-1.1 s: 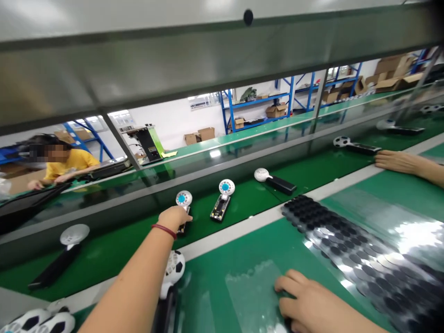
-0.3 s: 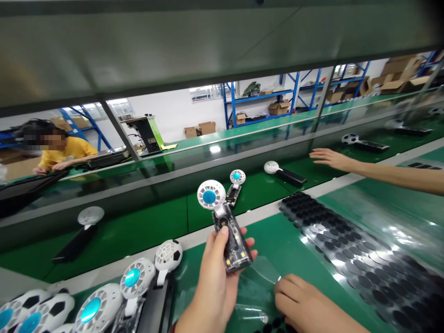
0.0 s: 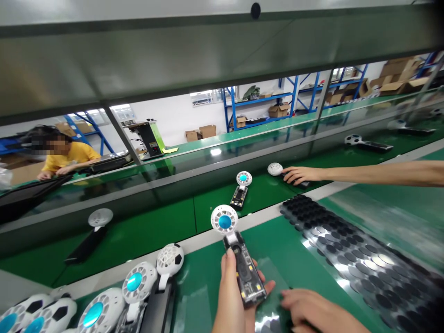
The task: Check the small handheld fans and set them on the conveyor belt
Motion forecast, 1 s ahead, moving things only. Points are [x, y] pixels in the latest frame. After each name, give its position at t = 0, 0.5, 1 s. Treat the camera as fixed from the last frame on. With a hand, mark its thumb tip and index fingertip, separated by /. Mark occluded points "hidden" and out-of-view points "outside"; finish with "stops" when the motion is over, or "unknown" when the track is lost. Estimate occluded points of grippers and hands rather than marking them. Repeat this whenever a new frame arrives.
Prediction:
white handheld fan with blue center and open black handle: [238, 256] [255, 269] [254, 270]
left hand: [231, 249]/[245, 259] [236, 260]/[240, 252] [236, 266]/[239, 255]

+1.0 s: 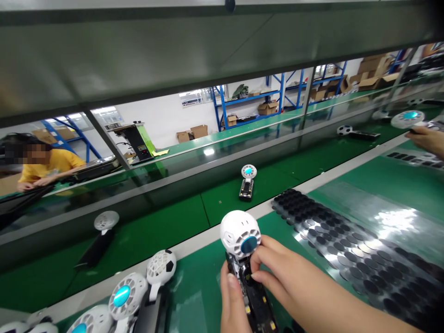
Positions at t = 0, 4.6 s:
white handheld fan with blue center and open black handle: [247, 271] [236, 247]
left hand: [229, 269]/[233, 257] [222, 237]/[244, 237]
right hand: [262, 269]/[259, 279] [273, 292]/[275, 301]

